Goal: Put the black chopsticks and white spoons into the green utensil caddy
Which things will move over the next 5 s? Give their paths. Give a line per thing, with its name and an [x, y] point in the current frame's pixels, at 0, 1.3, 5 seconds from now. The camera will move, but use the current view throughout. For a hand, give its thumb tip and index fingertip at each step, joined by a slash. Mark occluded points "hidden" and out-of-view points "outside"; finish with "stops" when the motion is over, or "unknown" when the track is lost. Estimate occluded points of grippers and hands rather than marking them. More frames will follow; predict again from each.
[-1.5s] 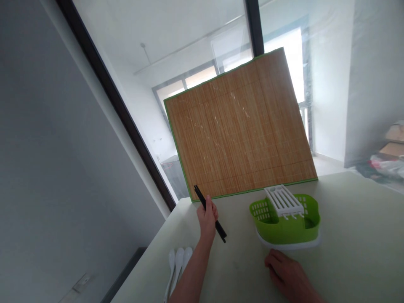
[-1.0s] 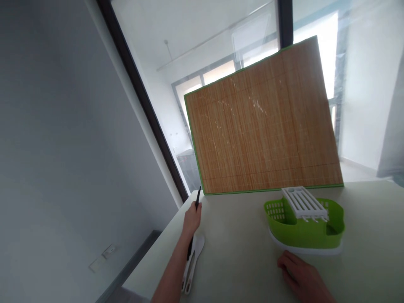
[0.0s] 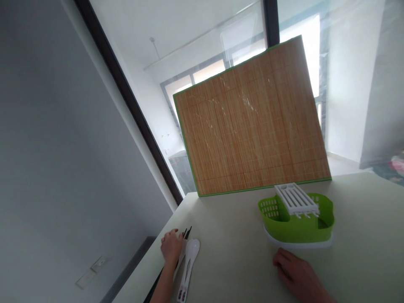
green utensil caddy: [297, 218] [274, 211] [189, 205]
left hand: [181, 232]/[177, 230] [280, 214]/[257, 193] [205, 258]/[204, 243]

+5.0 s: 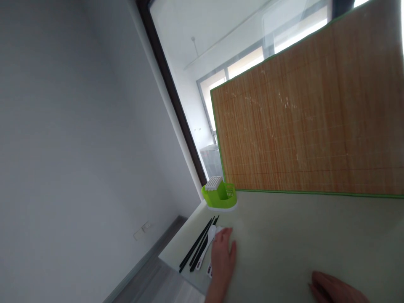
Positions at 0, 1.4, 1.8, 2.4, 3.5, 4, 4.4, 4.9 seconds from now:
pair of black chopsticks: [200, 244] [195, 242] [192, 235] [258, 241] hidden hidden outside outside
white spoon: [206, 247] [206, 247] [206, 247] [206, 247] [206, 247] [207, 241] [208, 241] [243, 240]
white spoon: [215, 244] [215, 244] [215, 244] [215, 244] [215, 244] [215, 241] [214, 238] [246, 239]
white spoon: [219, 249] [219, 249] [219, 249] [219, 249] [219, 249] [221, 243] [217, 239] [249, 241]
left hand: [233, 244]/[232, 231] [198, 243]/[195, 239] [192, 238]/[193, 230] [254, 252]/[254, 233] outside/[318, 273] [223, 253]/[211, 236] [212, 248]/[213, 240] [239, 258]/[244, 237]

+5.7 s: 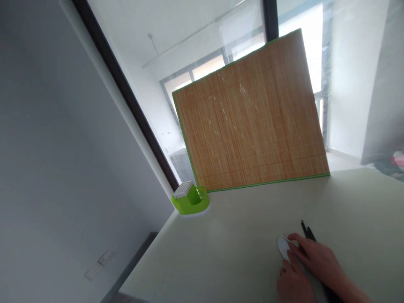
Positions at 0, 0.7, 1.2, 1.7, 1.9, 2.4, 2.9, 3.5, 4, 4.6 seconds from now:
green utensil caddy: [191, 199] [191, 199] [193, 201] [195, 201] [210, 196] [260, 202] stops
pair of black chopsticks: [321, 265] [321, 265] [321, 265] [321, 265] [321, 265] [321, 265] [321, 265] [321, 265] [321, 265] [317, 256]
white spoon: [284, 252] [282, 261] stops
white spoon: [287, 252] [292, 258] stops
white spoon: [289, 253] [303, 263] stops
left hand: [290, 276]/[288, 252] [257, 239]/[252, 225] [186, 195]/[178, 186] [191, 192]/[184, 186] [205, 189]/[198, 181] [260, 194]/[249, 182] [268, 199]/[254, 186] [270, 251]/[273, 241] [271, 252]/[273, 244] [273, 254]/[277, 246]
right hand: [291, 245]/[289, 241] [294, 244]/[292, 240] [296, 241]/[293, 237] [294, 238]/[289, 236] [293, 239]/[287, 236] [296, 238]/[289, 236] [296, 237]/[289, 234] [311, 233]/[305, 228] [332, 266]/[332, 262] [338, 269]/[337, 267]

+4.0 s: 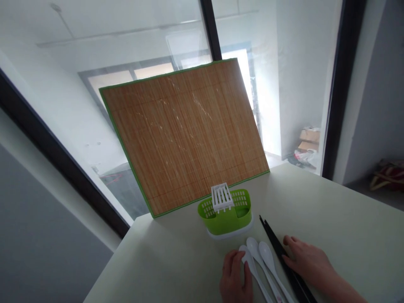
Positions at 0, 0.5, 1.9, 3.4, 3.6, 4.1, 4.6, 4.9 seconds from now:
pair of black chopsticks: [287, 263] [293, 265] [263, 239] [191, 214] [197, 189] [210, 194] [211, 195] [212, 197]
left hand: [243, 265]/[244, 254] [246, 266]/[248, 255] [248, 264]/[247, 251] [199, 219]/[197, 214] [199, 190]/[197, 188] [211, 205]/[212, 205] [212, 205]/[212, 205] [201, 204]/[200, 197]
right hand: [288, 252]/[287, 248] [293, 253]/[291, 251] [265, 238]/[263, 238] [260, 226]/[255, 224] [268, 230]/[263, 227] [268, 230]/[263, 228] [270, 227]/[265, 224] [279, 238]/[277, 235]

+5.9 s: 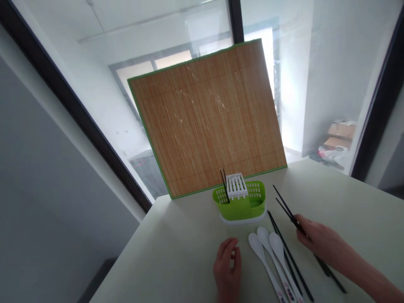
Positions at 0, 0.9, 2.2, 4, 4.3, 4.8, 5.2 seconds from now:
pair of black chopsticks: [306, 237] [238, 251] [221, 182] [224, 186] stops
pair of black chopsticks: [288, 255] [288, 255] [288, 255] hidden [265, 229] [243, 251] [248, 250]
left hand: [236, 250]/[238, 240] [241, 261]/[242, 258] [223, 190]/[221, 190] [237, 234]/[240, 225] [259, 243]/[256, 228] [245, 256]/[248, 254] [251, 252]/[252, 249]
right hand: [299, 230]/[293, 228] [238, 258]/[243, 266] [282, 224]/[278, 221] unknown

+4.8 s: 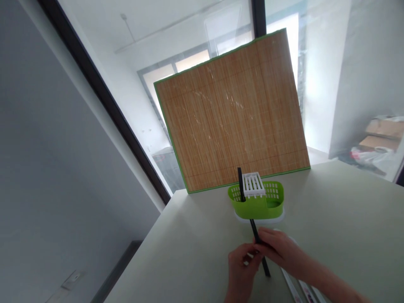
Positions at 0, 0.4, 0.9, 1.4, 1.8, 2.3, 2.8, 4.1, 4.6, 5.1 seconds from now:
pair of black chopsticks: [260, 247] [265, 247] [230, 175] [237, 185] stops
white spoon: [290, 282] [290, 282] [290, 282] [290, 282] [290, 282] [284, 261] [278, 248] [236, 189] stops
left hand: [261, 254]/[263, 253] [267, 251]/[268, 249] [230, 177]/[228, 176] [240, 190]/[236, 191] [236, 187]/[234, 188] [263, 237]/[260, 235] [262, 227]/[263, 225] [230, 182]/[228, 181] [231, 186]/[229, 186] [231, 207]/[226, 201]
right hand: [257, 246]/[259, 252] [263, 244]/[262, 249] [301, 227]/[298, 224] [295, 231]/[292, 228] [292, 232]/[289, 231] [286, 233]/[285, 235] [270, 242]/[277, 252] [288, 224]/[283, 224] [285, 226]/[282, 227] [280, 233]/[278, 229]

